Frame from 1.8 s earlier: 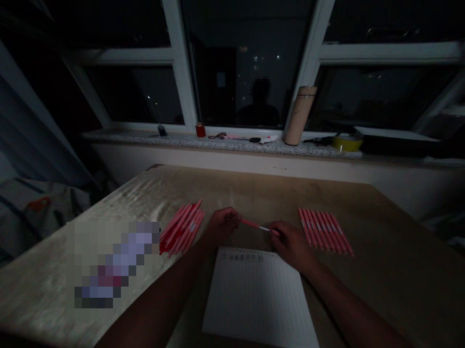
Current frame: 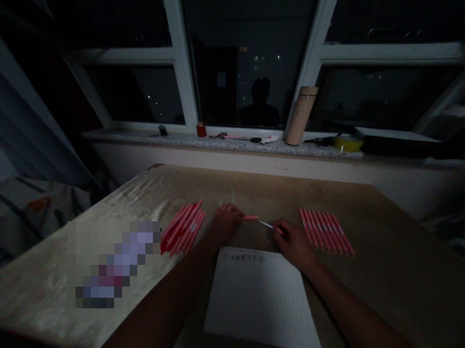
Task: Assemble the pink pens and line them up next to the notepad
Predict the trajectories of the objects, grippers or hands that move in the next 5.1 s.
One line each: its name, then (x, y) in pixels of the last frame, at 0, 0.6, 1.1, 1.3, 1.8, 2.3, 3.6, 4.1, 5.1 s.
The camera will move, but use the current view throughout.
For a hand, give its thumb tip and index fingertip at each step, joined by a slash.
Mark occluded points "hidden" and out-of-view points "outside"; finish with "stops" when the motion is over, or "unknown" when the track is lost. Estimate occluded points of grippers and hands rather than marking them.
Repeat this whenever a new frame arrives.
pink pen upper barrel with clip: (279, 231) (278, 231) (277, 233) (278, 232) (275, 234) (278, 232) hidden (271, 230) (268, 226)
white pen refill: (266, 224) (266, 225) (263, 229) (265, 227) (261, 230) (258, 227) hidden (260, 228) (263, 234)
left hand: (245, 218)/(244, 217) (246, 217)/(247, 214) (253, 226)/(257, 223) (248, 227)/(249, 226) (252, 230)/(256, 223) (244, 224)/(245, 224) (270, 243)/(267, 241) (256, 232)/(259, 221) (250, 232)/(255, 231)
right hand: (276, 231)/(273, 233) (276, 232)/(272, 234) (274, 235)/(271, 236) (275, 233)/(272, 235) (274, 235)/(270, 236) (276, 233)/(272, 234) (270, 242)/(261, 235) (274, 234)/(269, 231) (280, 231)/(268, 225)

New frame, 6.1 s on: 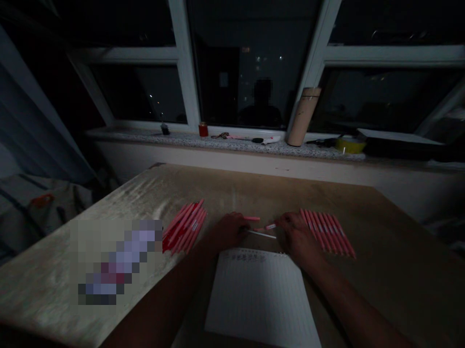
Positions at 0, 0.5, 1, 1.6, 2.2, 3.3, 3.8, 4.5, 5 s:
left hand: (247, 232)/(250, 232) (248, 233)/(249, 233) (248, 233)/(248, 232) (249, 240)/(245, 209) (251, 248)/(248, 214) (244, 231)/(246, 228) (246, 234)/(247, 232) (255, 229)/(256, 228) (255, 229)/(256, 228)
right hand: (286, 234)/(273, 225) (286, 230)/(274, 223) (285, 227)/(274, 222) (276, 235)/(283, 214) (271, 244)/(279, 217) (277, 235)/(271, 235) (276, 236)/(272, 239) (275, 230)/(269, 229) (266, 230)/(263, 229)

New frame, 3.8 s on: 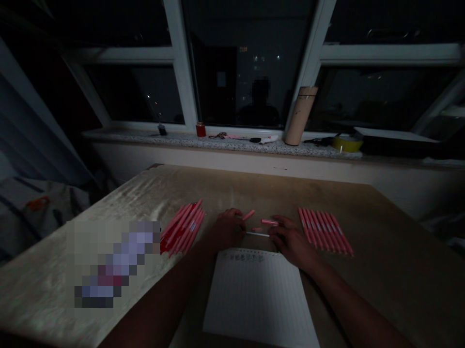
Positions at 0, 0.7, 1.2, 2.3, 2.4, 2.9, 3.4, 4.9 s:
left hand: (245, 234)/(246, 232) (254, 229)/(254, 228) (253, 229)/(254, 228) (247, 227)/(248, 226) (248, 227)/(249, 225) (248, 226)/(248, 225) (249, 223)/(249, 224) (253, 229)/(254, 226)
right hand: (274, 235)/(270, 239) (273, 230)/(267, 228) (265, 230)/(261, 229) (263, 229)/(260, 230) (264, 229)/(260, 229) (265, 228)/(261, 227) (265, 228)/(261, 228) (263, 230)/(257, 228)

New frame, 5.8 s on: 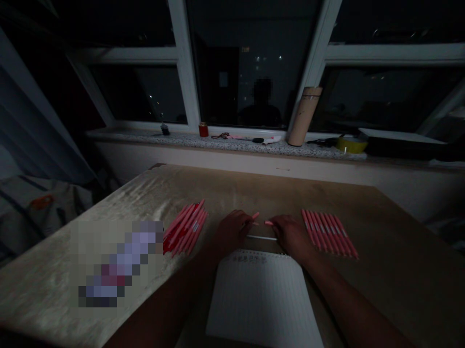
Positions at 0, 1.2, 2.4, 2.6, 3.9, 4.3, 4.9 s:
pink pen upper barrel with clip: (270, 223) (261, 223) (274, 214) (273, 215) (271, 222) hidden hidden
white pen refill: (261, 238) (261, 238) (261, 237) (260, 237) (255, 216) (257, 223) (262, 220)
left hand: (254, 223)/(257, 223) (255, 225)/(259, 220) (245, 232)/(245, 230) (245, 236)/(245, 236) (244, 213)/(244, 215) (253, 220)/(254, 223) (249, 236)/(249, 232)
right hand: (274, 226)/(270, 224) (269, 230)/(261, 225) (277, 220)/(270, 210) (276, 221)/(269, 212) (274, 227)/(264, 219) (269, 231)/(258, 226) (272, 226)/(265, 223)

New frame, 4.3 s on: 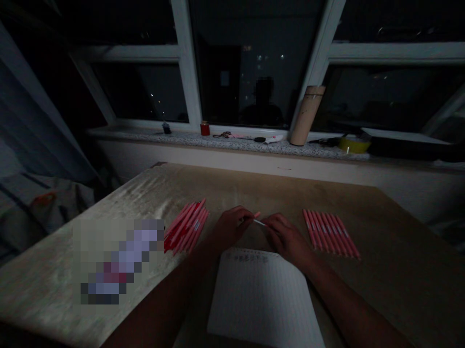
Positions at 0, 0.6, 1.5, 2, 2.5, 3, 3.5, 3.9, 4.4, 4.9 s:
pink pen lower barrel: (257, 215) (257, 215) (257, 215) (257, 215) (257, 215) (254, 218) (245, 210) (247, 212) (247, 212) (251, 218)
pink pen upper barrel with clip: hidden hidden hidden hidden (268, 229) (274, 226) stops
white pen refill: (259, 222) (264, 220) (261, 220) (259, 222) (260, 224) (264, 218) (267, 217) (267, 220) (266, 220) (264, 225)
left hand: (255, 220)/(255, 222) (250, 235)/(250, 231) (251, 219)/(249, 221) (254, 223)/(252, 224) (255, 221)/(253, 216) (256, 219)/(252, 223) (239, 213)/(239, 209) (240, 214)/(241, 209) (240, 214)/(241, 210) (245, 219)/(247, 216)
right hand: (270, 230)/(259, 225) (274, 226)/(266, 223) (274, 227)/(266, 223) (272, 231)/(262, 225) (269, 232)/(263, 230) (272, 228)/(267, 225) (276, 226)/(272, 225) (275, 227)/(271, 227) (275, 228)/(271, 226) (271, 232)/(265, 231)

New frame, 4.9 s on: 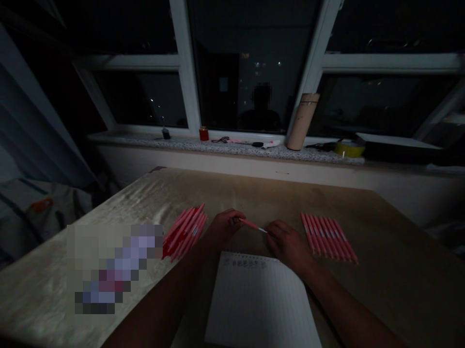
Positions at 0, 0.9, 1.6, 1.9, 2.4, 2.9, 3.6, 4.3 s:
right hand: (270, 236)/(264, 235) (268, 236)/(262, 231) (268, 236)/(264, 233) (268, 236)/(267, 234) (267, 238)/(267, 234) (267, 237)/(263, 231) (268, 232)/(272, 223) (272, 228)/(272, 225)

